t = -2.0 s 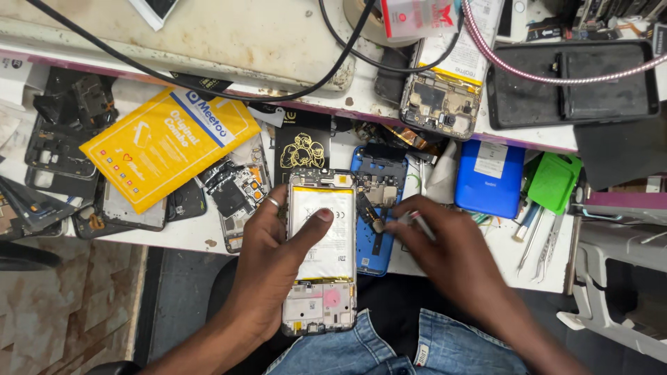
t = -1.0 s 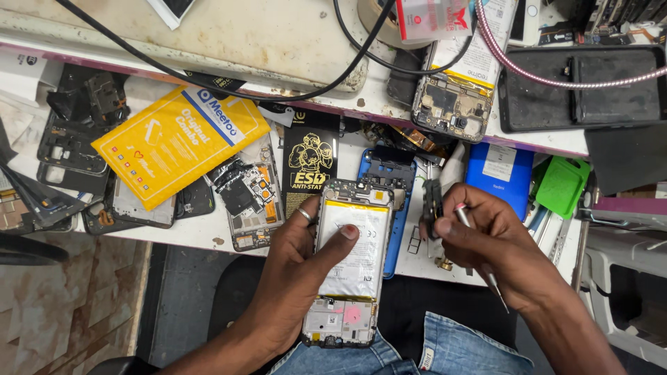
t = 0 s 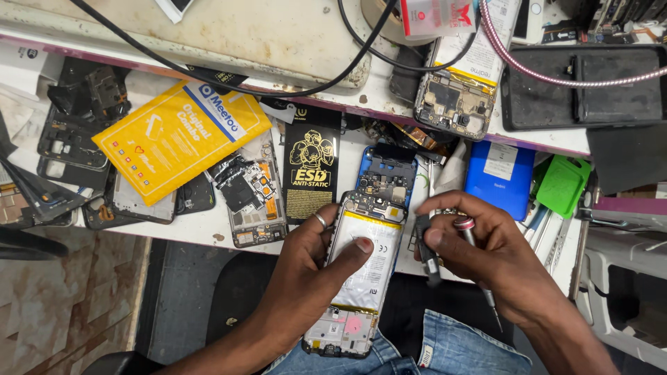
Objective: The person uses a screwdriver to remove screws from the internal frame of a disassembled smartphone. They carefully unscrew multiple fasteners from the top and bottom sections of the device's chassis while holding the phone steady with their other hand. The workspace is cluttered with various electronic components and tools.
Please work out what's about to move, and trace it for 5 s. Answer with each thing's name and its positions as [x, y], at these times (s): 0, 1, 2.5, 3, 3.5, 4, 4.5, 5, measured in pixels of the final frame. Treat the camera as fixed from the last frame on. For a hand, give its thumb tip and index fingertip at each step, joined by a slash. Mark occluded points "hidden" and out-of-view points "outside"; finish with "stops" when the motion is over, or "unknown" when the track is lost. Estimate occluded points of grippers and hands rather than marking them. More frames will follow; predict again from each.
opened smartphone chassis with white battery: [356, 274] [372, 295] [379, 288] [383, 283] [383, 283] [378, 286] stops
silver precision screwdriver with red cap: [480, 271] [461, 252] [457, 268] [456, 263] [455, 262] stops
black plastic speaker cover: [427, 250] [392, 236] [403, 261] [405, 254] [397, 249] stops
left hand: [369, 245]/[369, 224] [378, 243]/[381, 254] [392, 276]/[394, 272] [382, 264]/[395, 260] [387, 266]/[393, 260] [376, 268]/[377, 264] [382, 260]/[384, 262] [377, 258]/[382, 261]
right hand: [432, 238]/[423, 221] [406, 249]/[419, 237] [408, 273]/[416, 271] [410, 267]/[418, 263] [409, 271]/[410, 259] [404, 271]/[403, 256] [403, 269]/[407, 266] [405, 263]/[401, 260]

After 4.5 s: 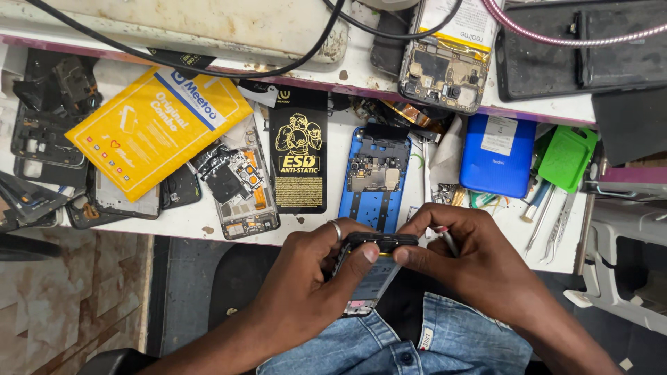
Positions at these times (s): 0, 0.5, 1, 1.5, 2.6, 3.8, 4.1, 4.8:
opened smartphone chassis with white battery: [373, 277] [372, 277] [370, 286] [366, 282] [372, 298] stops
silver precision screwdriver with red cap: [450, 245] [454, 243] [436, 250] [459, 268] hidden hidden hidden hidden
left hand: [376, 249]/[379, 250] [372, 247]/[379, 248] [372, 257]/[381, 257] [374, 246]/[375, 245] [381, 255]/[386, 242] [378, 248]/[388, 253] [372, 246]/[384, 255] [363, 239]/[375, 248]
right hand: [401, 256]/[405, 253] [403, 250]/[399, 247] [387, 248]/[393, 257] [415, 216]/[409, 231] [421, 254]/[412, 244] [421, 249]/[405, 231] [404, 263]/[402, 237] [409, 248]/[409, 217]

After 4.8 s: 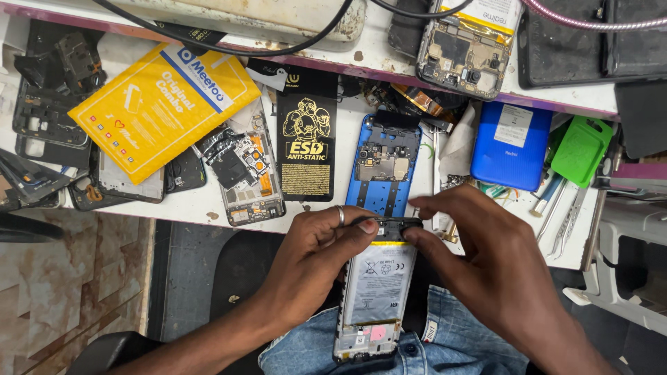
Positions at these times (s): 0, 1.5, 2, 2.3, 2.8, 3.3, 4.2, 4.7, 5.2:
opened smartphone chassis with white battery: [375, 288] [334, 267] [333, 267] [334, 269] [334, 261] [336, 262] [337, 262] [338, 267] [337, 271]
silver precision screwdriver with red cap: hidden [490, 184] [451, 185] [446, 180] [468, 195] [464, 194] [464, 194] [468, 209] [454, 224]
black plastic speaker cover: [388, 229] [343, 188] [342, 191] [344, 195] [345, 194] [347, 195] [349, 198] stops
left hand: [369, 229]/[381, 238] [341, 197]/[353, 204] [346, 201]/[355, 208] [349, 203]/[357, 216] [350, 203]/[357, 219] [354, 206]/[360, 219] [357, 208]/[360, 227] [358, 209]/[354, 237] [358, 210]/[350, 244]
right hand: [416, 239]/[416, 207] [481, 177]/[506, 169] [442, 185]/[474, 176] [441, 181]/[471, 174] [471, 191]/[510, 181] [465, 187]/[498, 181] [467, 183]/[496, 177] [461, 202]/[504, 196] [445, 229]/[489, 228]

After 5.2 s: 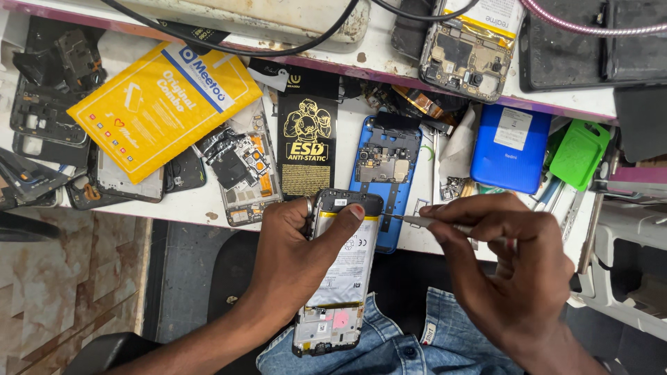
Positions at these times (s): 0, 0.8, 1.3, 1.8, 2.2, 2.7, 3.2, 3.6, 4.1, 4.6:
silver precision screwdriver with red cap: [453, 226] [448, 232] [455, 227] [472, 188] [464, 186] [480, 201] [470, 202] [473, 202] [470, 202] [468, 202]
left hand: [358, 212]/[349, 245] [358, 215]/[355, 239] [358, 217]/[355, 242] [352, 209]/[359, 225] [354, 211]/[357, 231] [355, 210]/[355, 233] [359, 216]/[365, 227] stops
right hand: [445, 231]/[488, 230] [428, 240]/[451, 206] [423, 225]/[461, 210] [450, 190]/[475, 181] [441, 191]/[461, 182] [477, 198]/[512, 189] [464, 201]/[494, 190] [465, 203]/[496, 189] [465, 205]/[495, 185] [460, 204]/[492, 186]

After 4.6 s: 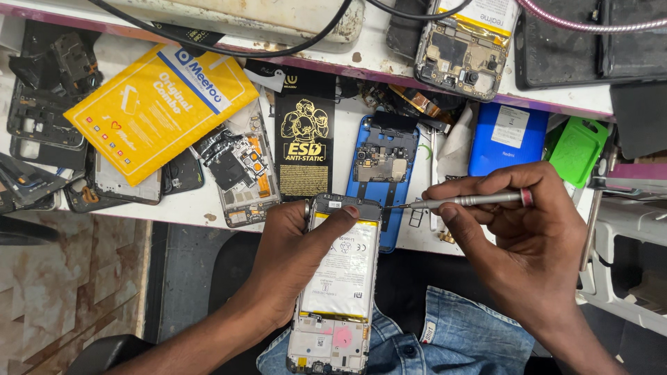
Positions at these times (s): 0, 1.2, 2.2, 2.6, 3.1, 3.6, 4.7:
opened smartphone chassis with white battery: [338, 284] [335, 271] [332, 276] [332, 275] [332, 281] [326, 274] [333, 275]
silver precision screwdriver with red cap: [463, 201] [482, 228] [436, 246] [425, 243] [426, 251] [419, 237] [464, 235]
black plastic speaker cover: [347, 207] [340, 209] [338, 217] [334, 220] [335, 220] [327, 214] [335, 216]
left hand: [354, 215]/[359, 231] [368, 225]/[366, 217] [370, 229]/[364, 218] [361, 225]/[357, 213] [363, 227]/[354, 216] [359, 218]/[347, 206] [366, 223]/[350, 215]
right hand: [455, 204]/[486, 185] [475, 229]/[518, 214] [430, 259]/[443, 266] [396, 261]/[434, 224] [396, 246]/[413, 226] [395, 241]/[432, 226] [438, 229]/[476, 220]

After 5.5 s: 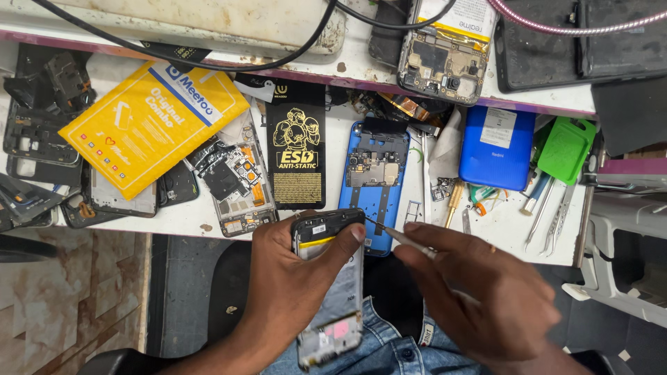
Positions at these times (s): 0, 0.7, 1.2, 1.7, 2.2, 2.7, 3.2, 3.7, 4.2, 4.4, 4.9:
opened smartphone chassis with white battery: [329, 289] [329, 286] [324, 289] [329, 292] [334, 299] [337, 300] [337, 301] [341, 306] [337, 303] [334, 303] [324, 301]
silver precision screwdriver with red cap: [425, 251] [466, 208] [438, 200] [463, 203] [449, 218] [445, 219] [442, 218] [441, 217] [440, 227] [401, 254] [403, 238]
black plastic speaker cover: [328, 224] [324, 216] [320, 216] [329, 221] [342, 235] [346, 237] [347, 237] [348, 237] [347, 236] [344, 238] [332, 233]
left hand: [360, 231]/[363, 230] [353, 222]/[352, 222] [348, 223]/[351, 220] [358, 230]/[361, 227] [369, 247]/[372, 245] [372, 249]/[375, 247] [374, 250]/[375, 247] [379, 251]/[378, 248] [375, 248]/[379, 245] [365, 246]/[370, 247] [353, 240]/[356, 236]
right hand: [406, 250]/[420, 248] [445, 205]/[475, 201] [423, 207]/[438, 196] [456, 206]/[480, 193] [445, 221]/[467, 205] [441, 223]/[462, 207] [440, 224]/[459, 207] [438, 224]/[458, 204] [436, 235]/[460, 219] [396, 261]/[425, 260] [385, 269]/[411, 226]

